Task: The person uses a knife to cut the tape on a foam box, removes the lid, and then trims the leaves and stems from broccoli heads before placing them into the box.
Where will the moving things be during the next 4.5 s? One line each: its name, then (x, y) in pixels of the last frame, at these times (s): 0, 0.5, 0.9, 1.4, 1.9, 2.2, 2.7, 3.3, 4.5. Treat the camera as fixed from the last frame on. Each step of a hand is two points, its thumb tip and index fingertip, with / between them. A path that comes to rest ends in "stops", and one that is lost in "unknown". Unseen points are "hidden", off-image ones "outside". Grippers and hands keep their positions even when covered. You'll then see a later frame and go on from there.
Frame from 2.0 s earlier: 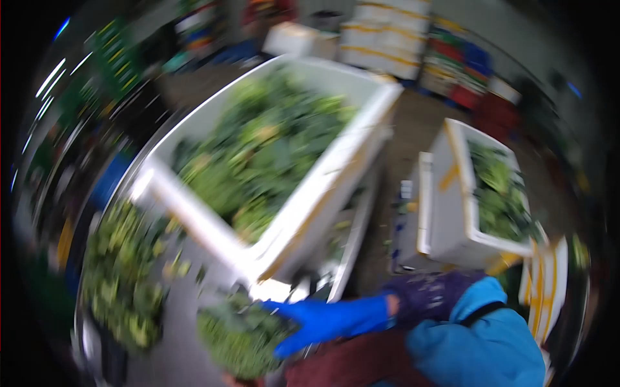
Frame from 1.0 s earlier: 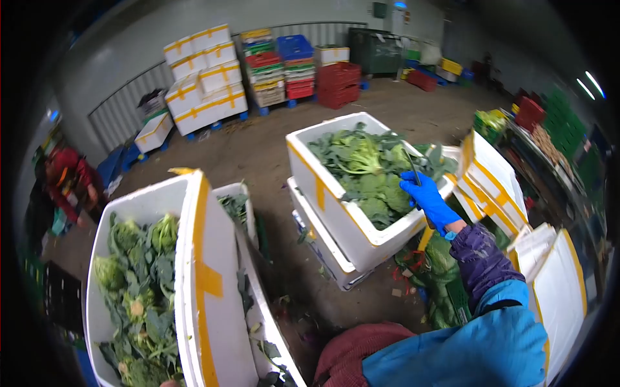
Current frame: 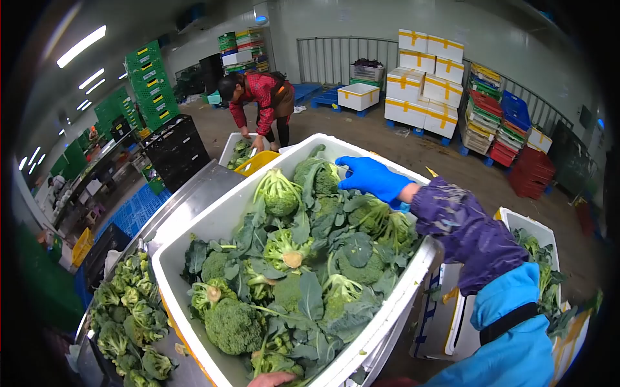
curved knife with wooden handle: hidden hidden hidden (505, 237) (509, 291) (500, 311) outside outside outside
large broccoli head with long leaves: (318, 178) (356, 197) (398, 218) (463, 253) (469, 299) (458, 315) outside outside outside

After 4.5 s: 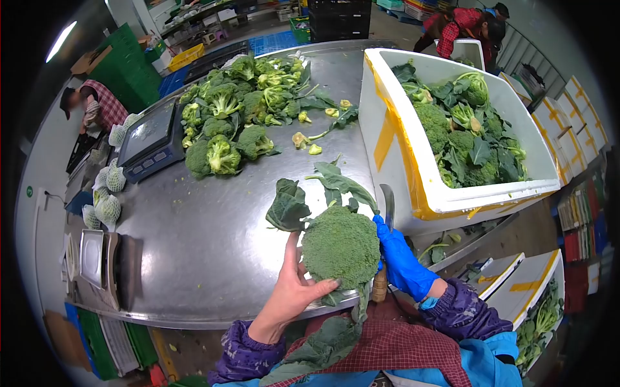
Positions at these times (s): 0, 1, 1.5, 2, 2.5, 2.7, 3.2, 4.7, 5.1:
curved knife with wooden handle: (386, 232) hidden hidden hidden hidden hidden (515, 137) (542, 227) (494, 245)
large broccoli head with long leaves: (340, 248) hidden hidden (564, 310) hidden hidden hidden hidden hidden
broccoli head with long leaves: (509, 153) (509, 153) (509, 153) (509, 153) (509, 153) (509, 153) (511, 151) (524, 207) (453, 211)

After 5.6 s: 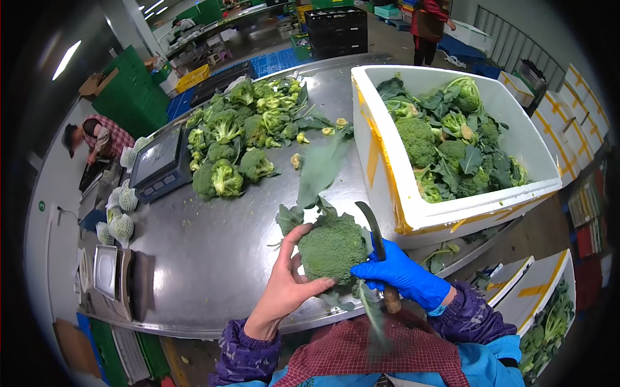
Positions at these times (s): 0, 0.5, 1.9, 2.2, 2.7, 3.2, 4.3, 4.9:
curved knife with wooden handle: (378, 247) (373, 252) (578, 294) (593, 218) (514, 149) (509, 139) (552, 135) (474, 131)
broccoli head with long leaves: (332, 252) (325, 248) (574, 286) hidden hidden hidden hidden hidden
left hand: (334, 282)/(309, 226) (316, 276)/(300, 225) (460, 196)/(462, 182) (472, 201)/(465, 181) (472, 190)/(464, 180) (466, 196)/(466, 181) (468, 198)/(468, 181) (472, 193)/(471, 177)
right hand: (352, 271)/(350, 247) (346, 278)/(344, 247) (577, 282)/(576, 284) (588, 213)/(585, 214) (514, 159)/(510, 154) (505, 151)/(505, 154) (554, 115)/(550, 111) (481, 139)/(474, 121)

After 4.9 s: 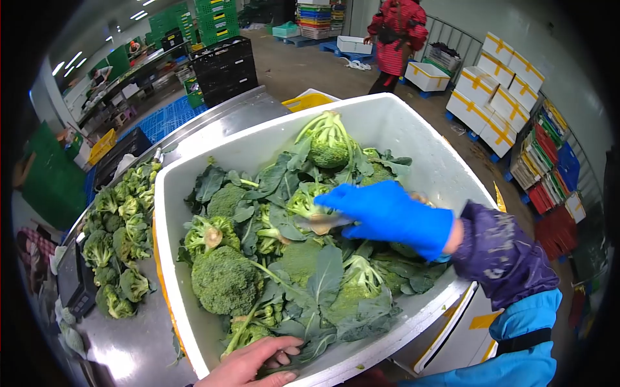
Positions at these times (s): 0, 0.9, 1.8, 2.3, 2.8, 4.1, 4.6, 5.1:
curved knife with wooden handle: (331, 221) (526, 206) hidden hidden hidden (314, 236) (313, 232) (458, 123)
leafy broccoli head with thick stem: (314, 203) (495, 171) hidden hidden hidden hidden hidden hidden
smooth green broccoli head: (302, 263) (302, 263) hidden hidden hidden (303, 264) (292, 246) (392, 109)
right hand: (346, 230)/(329, 203) (531, 185)/(510, 181) unknown

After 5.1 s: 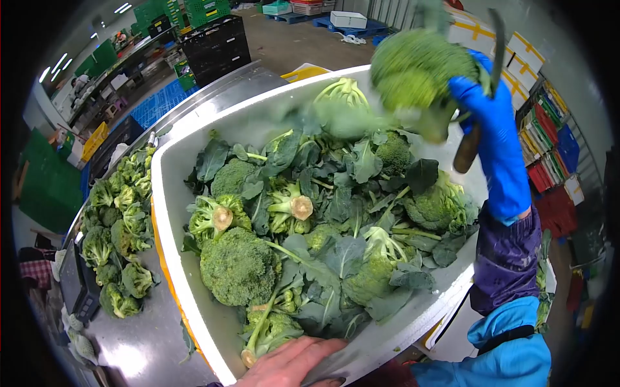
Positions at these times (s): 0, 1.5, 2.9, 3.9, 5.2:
curved knife with wooden handle: (487, 92) (466, 116) (308, 206) (483, 220) (509, 282)
smooth green broccoli head: (421, 73) hidden (409, 121) stops
broccoli head with pale stalks: (374, 268) (407, 165) (409, 182) stops
broccoli head with long arching leaf: (291, 208) hidden (290, 206) (445, 156) (413, 244)
left hand: (334, 384)/(342, 346) (335, 385)/(342, 349) (336, 383)/(341, 347) (336, 383)/(340, 352) (417, 297)/(396, 222)
right hand: (447, 87)/(451, 58) (451, 158)/(435, 113) (309, 220)/(313, 191) (485, 155)/(465, 139) (478, 312)/(481, 244)

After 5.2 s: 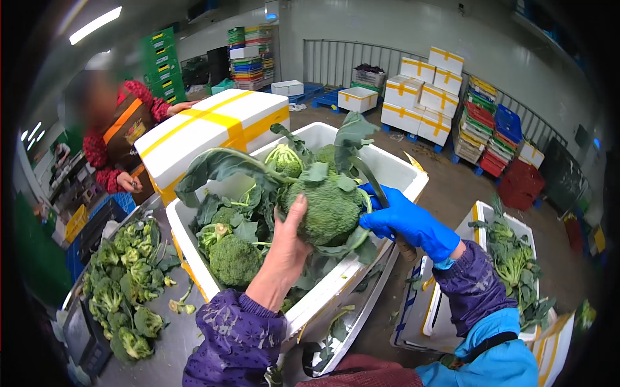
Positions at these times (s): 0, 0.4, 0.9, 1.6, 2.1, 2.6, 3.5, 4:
curved knife with wooden handle: (381, 198) (392, 198) (391, 192) (238, 381) (248, 380) (270, 376) (283, 362) outside
broccoli head with long arching leaf: (325, 207) (331, 208) (311, 212) outside outside outside outside outside
left hand: (303, 196)/(305, 193) (290, 196)/(317, 199) (257, 200)/(284, 193) outside/(176, 383) outside outside/(226, 378) outside outside
right hand: (361, 214)/(356, 189) (375, 221)/(360, 197) (370, 218)/(350, 188) outside outside/(248, 382) (278, 383)/(267, 374) (285, 363)/(290, 358) outside

